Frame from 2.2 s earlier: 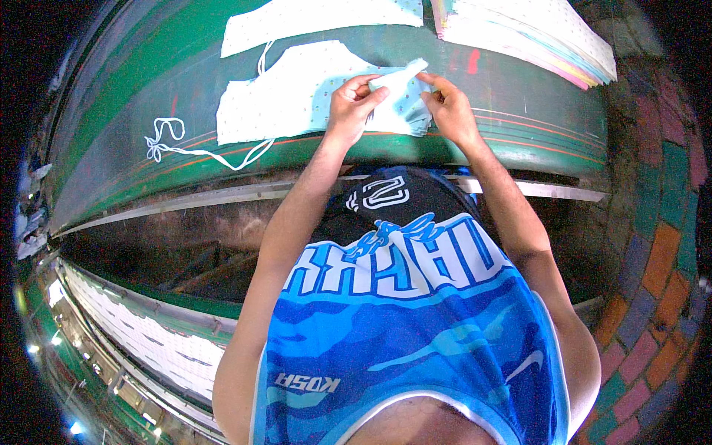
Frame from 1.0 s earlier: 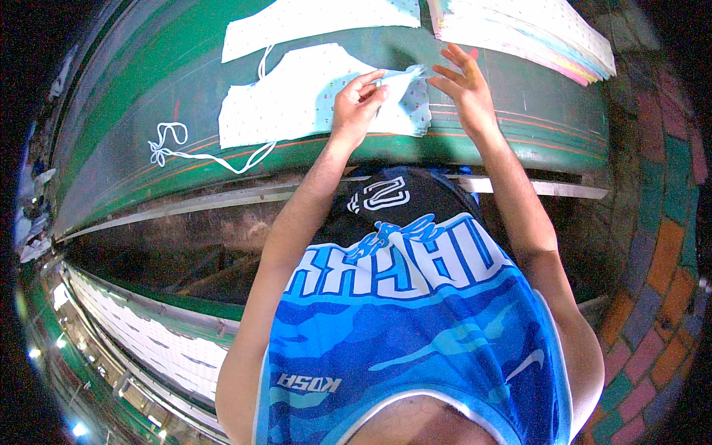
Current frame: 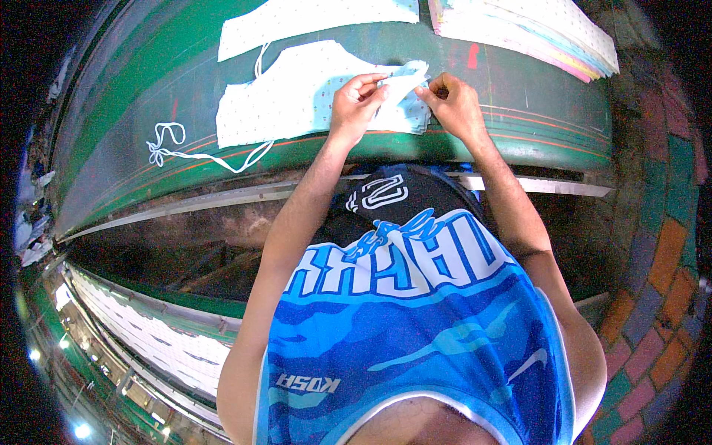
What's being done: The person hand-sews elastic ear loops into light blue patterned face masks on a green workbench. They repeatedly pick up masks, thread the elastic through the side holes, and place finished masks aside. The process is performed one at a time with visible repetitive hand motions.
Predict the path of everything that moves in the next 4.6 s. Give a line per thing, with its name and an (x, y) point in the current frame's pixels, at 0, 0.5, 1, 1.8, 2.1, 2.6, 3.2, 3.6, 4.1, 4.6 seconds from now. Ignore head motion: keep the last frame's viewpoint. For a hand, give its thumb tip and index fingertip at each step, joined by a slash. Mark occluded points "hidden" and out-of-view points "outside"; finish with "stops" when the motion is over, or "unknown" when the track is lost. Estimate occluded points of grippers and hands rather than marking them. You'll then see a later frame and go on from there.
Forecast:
left hand: (388, 89)/(384, 76) (395, 97)/(390, 80) (391, 90)/(385, 75) (393, 94)/(389, 81) (395, 94)/(392, 79) (399, 101)/(393, 79) (383, 93)/(388, 84) (381, 88)/(377, 79) (386, 89)/(383, 82) (387, 90)/(384, 82)
right hand: (418, 92)/(431, 88) (415, 101)/(417, 81) (424, 86)/(432, 79) (413, 103)/(427, 104) (413, 100)/(422, 91) (411, 91)/(417, 76) (413, 78)/(412, 64) (418, 94)/(425, 92) (409, 90)/(413, 88) (414, 98)/(419, 88)

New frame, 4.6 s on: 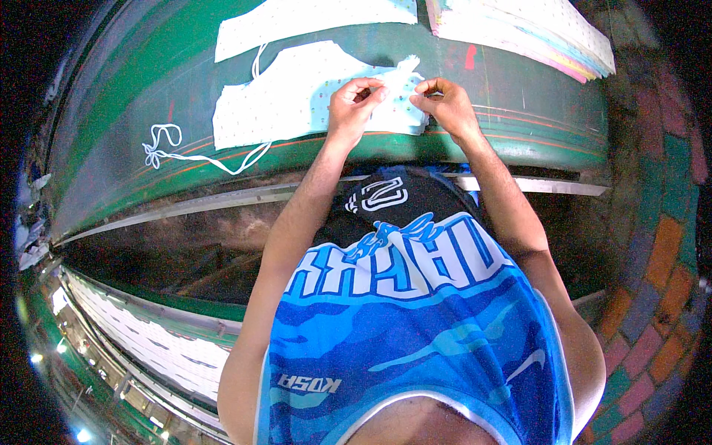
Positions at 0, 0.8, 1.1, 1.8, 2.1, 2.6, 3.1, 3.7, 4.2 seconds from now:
light blue patterned fabric panels: (307, 95) (306, 96) (307, 95) (308, 96) (307, 94) (308, 92) (303, 92) (292, 93) (278, 99)
left hand: (385, 91)/(382, 83) (385, 93)/(382, 87) (386, 96)/(384, 91) (393, 99)/(391, 93) (392, 99)/(389, 93) (390, 93)/(387, 86) (400, 101)/(398, 84) (351, 83)/(352, 78) (321, 89)/(320, 82)
right hand: (411, 99)/(417, 89) (423, 104)/(424, 81) (424, 89)/(432, 88) (419, 84)/(427, 82) (411, 88)/(417, 76) (408, 99)/(410, 75) (404, 92)/(408, 68) (384, 77)/(394, 75) (361, 88)/(375, 87)

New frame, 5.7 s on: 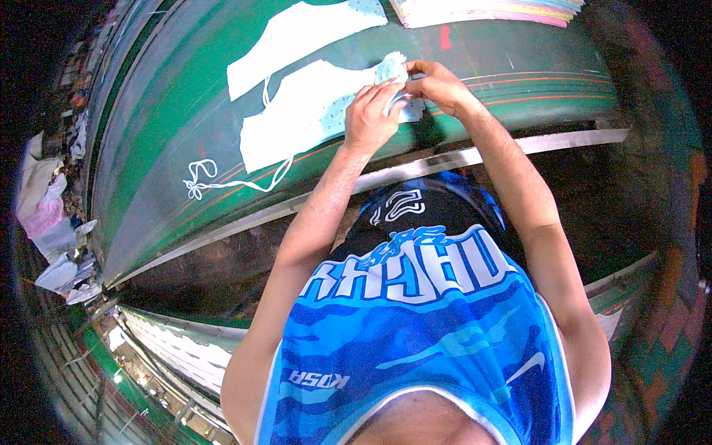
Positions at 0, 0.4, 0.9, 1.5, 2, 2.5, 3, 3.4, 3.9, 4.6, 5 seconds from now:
light blue patterned fabric panels: (317, 109) (314, 107) (331, 105) (371, 78) (378, 76) (291, 123) (372, 107) (429, 87) (467, 69) (462, 76) (463, 81)
left hand: (398, 104)/(400, 83) (390, 90)/(379, 62) (436, 136)/(441, 125) (386, 161)/(388, 152) (396, 158)/(397, 149) (309, 164)/(380, 108) (244, 153)/(238, 145) (315, 108)/(308, 99) (387, 100)/(383, 84) (415, 116)/(406, 86) (412, 143)/(398, 113)
right hand: (402, 87)/(397, 74) (420, 63)/(412, 71) (412, 66)/(421, 60) (470, 57)/(482, 62) (481, 45)/(498, 40) (240, 48)/(264, 15) (507, 38)/(523, 34) (560, 60)/(556, 53) (553, 65)/(552, 60) (521, 74)/(529, 56) (528, 74)/(539, 55)

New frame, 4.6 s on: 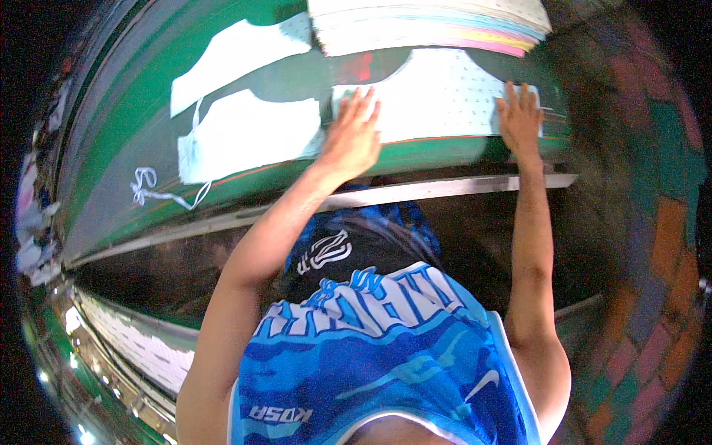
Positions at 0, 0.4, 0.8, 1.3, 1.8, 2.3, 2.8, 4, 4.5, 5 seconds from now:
light blue patterned fabric panels: (437, 98) (434, 103) (421, 108) stops
light blue patterned fabric panels: (247, 136) (247, 136) (247, 136) (250, 130) (253, 130) (257, 128) (256, 127) (201, 126) (221, 159) (202, 170)
left hand: (379, 134)/(375, 101) (372, 163)/(362, 130) (184, 156)/(180, 158) (205, 148)/(197, 148) (197, 146)/(189, 137) (221, 140)/(219, 122) (207, 145)/(210, 131) (153, 146)/(150, 135) (184, 171)/(179, 160) (263, 183)/(263, 178)
right hand: (499, 101)/(512, 84) (506, 100)/(522, 84) (370, 110)/(383, 104) (347, 113)/(375, 106) (360, 109)/(392, 105) (351, 106)/(379, 98) (354, 112)/(376, 115) (316, 91)/(346, 80) (308, 143)/(325, 138) (275, 174)/(283, 170)

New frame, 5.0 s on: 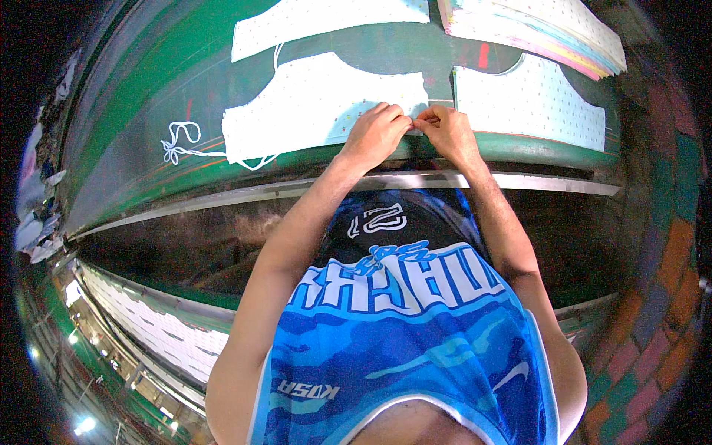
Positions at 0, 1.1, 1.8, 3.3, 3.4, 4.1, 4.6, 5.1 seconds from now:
light blue patterned fabric panels: (317, 107) (324, 101) (337, 94) (386, 39) (390, 43) (355, 85) (355, 79) (372, 76)
left hand: (407, 129)/(407, 123) (419, 120)/(419, 111) (444, 120)/(445, 116) (230, 84)/(224, 71) (237, 89)/(231, 75) (252, 139)/(242, 109) (254, 140)/(240, 108) (251, 124)/(230, 86)
right hand: (418, 121)/(423, 118) (430, 111)/(429, 100) (441, 80)/(444, 77) (541, 49)/(538, 20) (538, 57)/(535, 27) (470, 101)/(467, 66) (469, 101)/(470, 65) (496, 90)/(498, 51)

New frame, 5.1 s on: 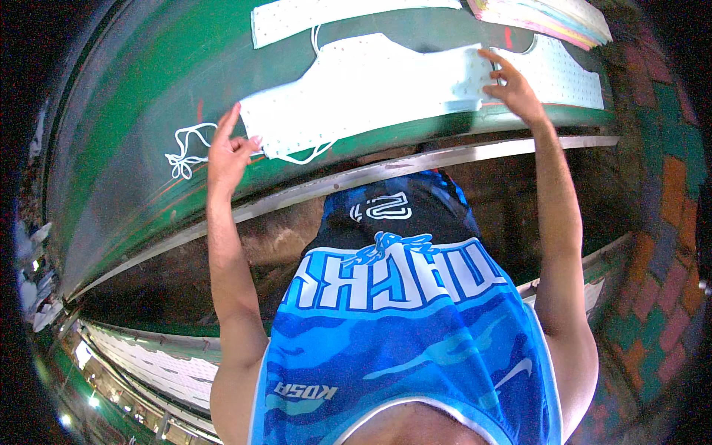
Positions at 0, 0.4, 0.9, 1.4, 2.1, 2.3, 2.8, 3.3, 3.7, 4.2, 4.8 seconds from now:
light blue patterned fabric panels: (365, 87) (377, 55) (373, 83) (356, 91) (328, 109) (312, 110) (295, 126) (295, 128) (298, 126) (296, 121) (305, 113)
left hand: (256, 139)/(236, 104) (252, 108)/(235, 85) (276, 121)/(260, 96) (266, 152)/(248, 122) (408, 130)/(406, 112) (398, 112)/(396, 102) (371, 120)/(369, 118) (374, 130)/(376, 124) (368, 114)/(365, 112) (345, 92)/(349, 94) (367, 89)/(370, 92)
right hand: (485, 88)/(479, 50) (511, 72)/(506, 33) (487, 91)/(480, 57) (468, 100)/(463, 65) (428, 100)/(428, 69) (414, 97)/(414, 71) (393, 130)/(402, 127) (388, 129)/(395, 131) (396, 103)/(397, 102) (385, 112)/(397, 113) (400, 112)/(406, 97)

